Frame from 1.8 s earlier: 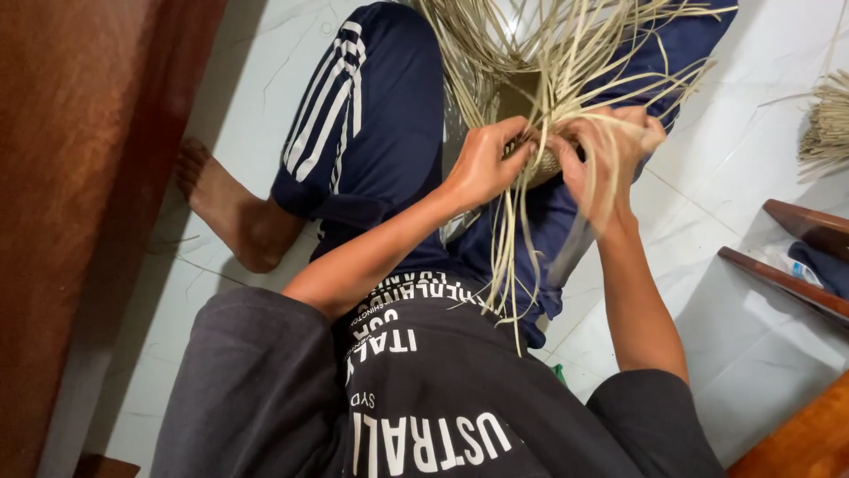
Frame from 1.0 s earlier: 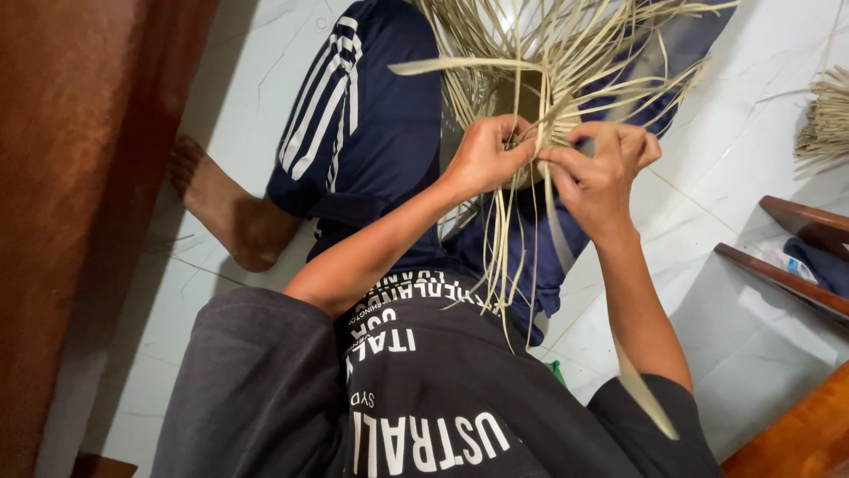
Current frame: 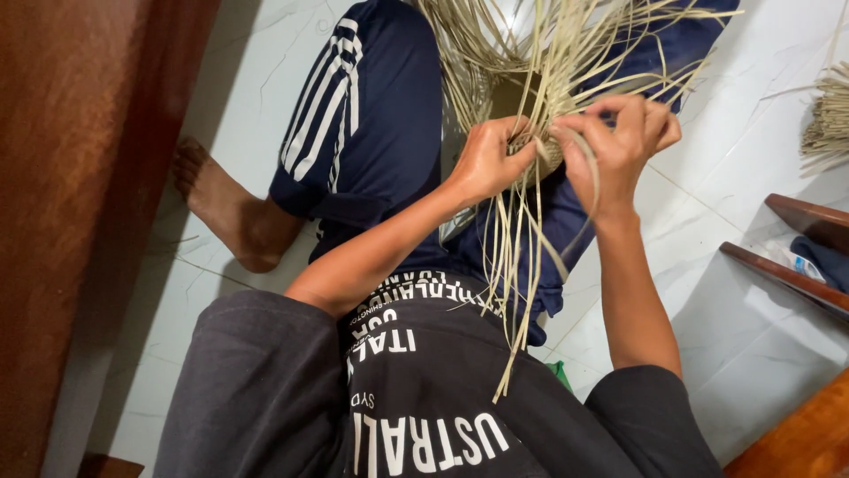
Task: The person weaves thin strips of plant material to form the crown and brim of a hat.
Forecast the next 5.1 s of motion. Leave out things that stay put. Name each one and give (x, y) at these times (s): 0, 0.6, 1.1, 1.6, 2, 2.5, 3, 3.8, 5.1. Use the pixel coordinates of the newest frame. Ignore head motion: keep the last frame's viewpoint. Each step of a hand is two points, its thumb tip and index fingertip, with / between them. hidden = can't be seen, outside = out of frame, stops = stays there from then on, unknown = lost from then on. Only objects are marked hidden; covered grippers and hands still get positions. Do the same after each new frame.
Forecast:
left hand: (532, 138)/(539, 138) (530, 132)/(531, 136) (552, 150)/(541, 151) (548, 145)/(546, 141) (540, 141)/(540, 143) (397, 64)/(340, 8) (508, 134)/(485, 159) (501, 142)/(505, 141) (509, 138)/(509, 142)
right hand: (550, 120)/(567, 128) (533, 172)/(539, 185) (602, 150)/(581, 157) (427, 159)/(443, 174) (563, 141)/(556, 168) (536, 149)/(525, 165) (537, 152)/(530, 169) (545, 160)/(534, 174) (514, 136)/(514, 143)

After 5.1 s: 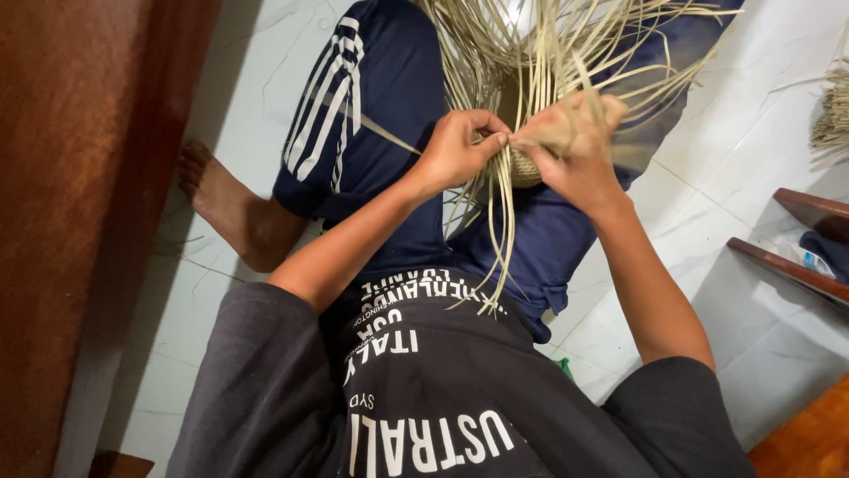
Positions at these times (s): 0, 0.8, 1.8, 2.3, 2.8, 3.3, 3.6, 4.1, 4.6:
left hand: (507, 136)/(507, 140) (508, 138)/(510, 135) (513, 131)/(513, 133) (514, 124)/(517, 130) (521, 133)/(521, 131) (519, 134)/(521, 136) (517, 123)/(518, 130) (526, 130)/(523, 129) (528, 132)/(536, 119)
right hand: (512, 134)/(511, 141) (514, 132)/(525, 114) (522, 144)/(527, 152) (531, 137)/(531, 147) (522, 127)/(547, 135) (527, 125)/(555, 115) (541, 139)/(538, 152) (537, 132)/(550, 142) (538, 119)/(555, 122)

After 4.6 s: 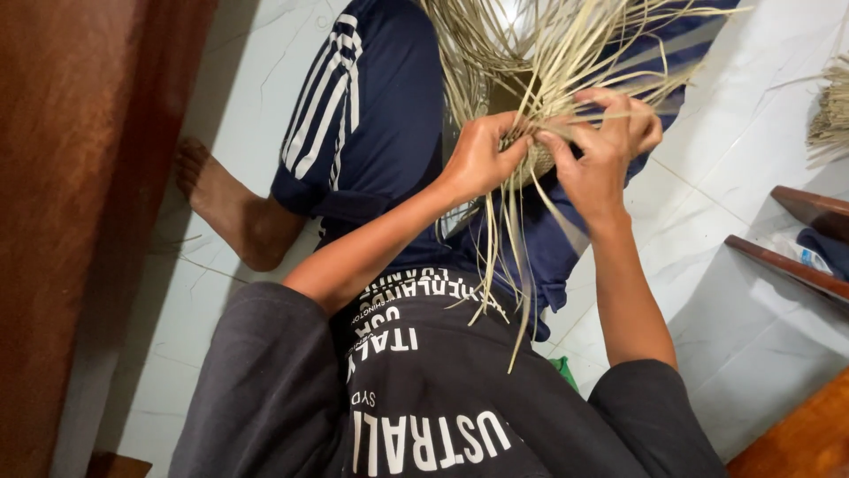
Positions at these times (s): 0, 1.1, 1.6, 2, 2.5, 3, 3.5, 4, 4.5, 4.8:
left hand: (528, 136)/(536, 123) (533, 138)/(530, 130) (534, 138)/(532, 137) (516, 154)/(523, 150) (540, 140)/(541, 135) (507, 175)/(501, 165) (505, 137)/(493, 151) (500, 141)/(503, 139) (506, 142)/(510, 141) (503, 146)/(505, 151)

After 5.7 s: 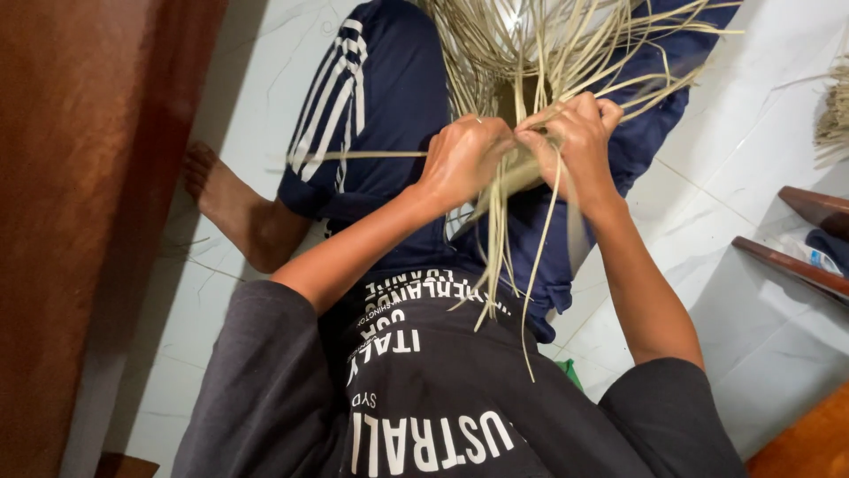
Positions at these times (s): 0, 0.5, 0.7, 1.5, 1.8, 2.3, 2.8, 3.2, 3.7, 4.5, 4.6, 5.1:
left hand: (506, 145)/(500, 146) (502, 139)/(507, 137) (502, 134)/(512, 131) (501, 128)/(507, 131) (510, 139)/(515, 138) (514, 136)/(515, 138) (512, 134)/(515, 137) (519, 132)/(522, 131) (523, 136)/(532, 127) (523, 136)/(524, 125) (523, 134)/(523, 124) (536, 136)/(532, 134)
right hand: (512, 136)/(520, 133) (509, 131)/(526, 123) (507, 139)/(519, 133) (510, 147)/(517, 150) (514, 129)/(526, 130) (526, 133)/(535, 142) (531, 143)/(532, 149) (529, 135)/(539, 135) (529, 133)/(544, 127) (532, 127)/(549, 127) (534, 124)/(549, 128) (574, 132)/(573, 150)

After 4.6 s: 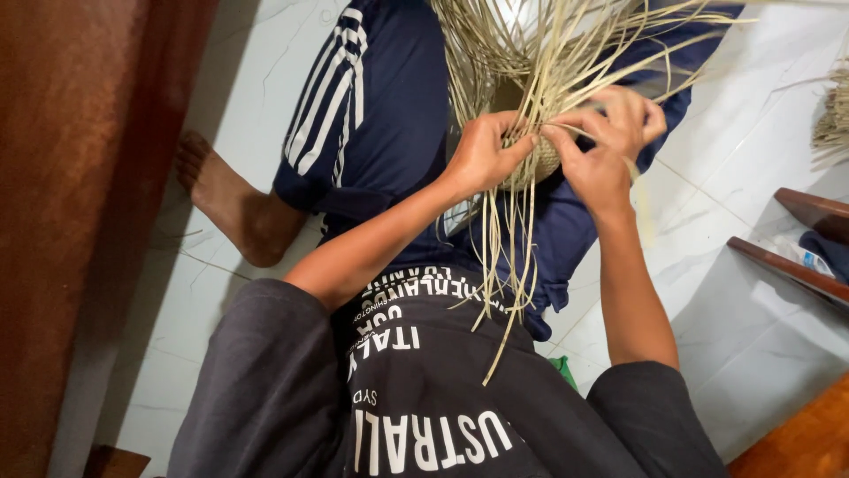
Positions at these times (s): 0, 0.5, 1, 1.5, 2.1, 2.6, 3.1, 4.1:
partly woven straw hat with loose strips: (527, 106) (533, 106) (538, 103) (541, 90) (559, 92) (547, 104) (549, 108) (555, 106)
left hand: (531, 131)/(532, 121) (544, 134)/(540, 131) (540, 138)/(539, 135) (549, 118)/(546, 115) (559, 126)/(561, 133) (484, 135)/(452, 128) (530, 151)/(499, 134) (529, 126)/(523, 124)
right hand: (543, 121)/(559, 126) (584, 130)/(583, 148) (438, 150)/(437, 152) (565, 131)/(539, 166) (555, 141)/(543, 165) (550, 140)/(528, 150) (544, 145)/(526, 152) (550, 139)/(526, 155)

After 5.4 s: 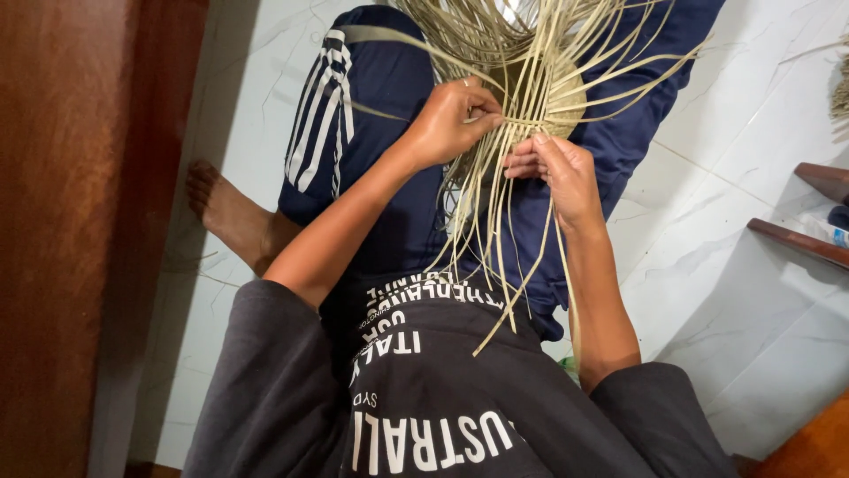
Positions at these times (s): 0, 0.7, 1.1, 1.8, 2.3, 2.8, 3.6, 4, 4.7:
partly woven straw hat with loose strips: (533, 97) (526, 90) stops
left hand: (504, 116)/(502, 122) (501, 120)/(501, 123) (501, 121)/(509, 119) (504, 108)/(490, 113) (509, 119)/(513, 120) (511, 122)/(521, 114) (515, 115)/(521, 113) (513, 114)/(515, 114) (518, 119)/(522, 113)
right hand: (536, 135)/(514, 151) (540, 91)/(552, 95) (504, 114)/(518, 111) (512, 101)/(513, 111) (512, 109)/(536, 116) (521, 117)/(525, 119) (524, 105)/(536, 101) (525, 119)/(526, 132) (525, 103)/(538, 113)

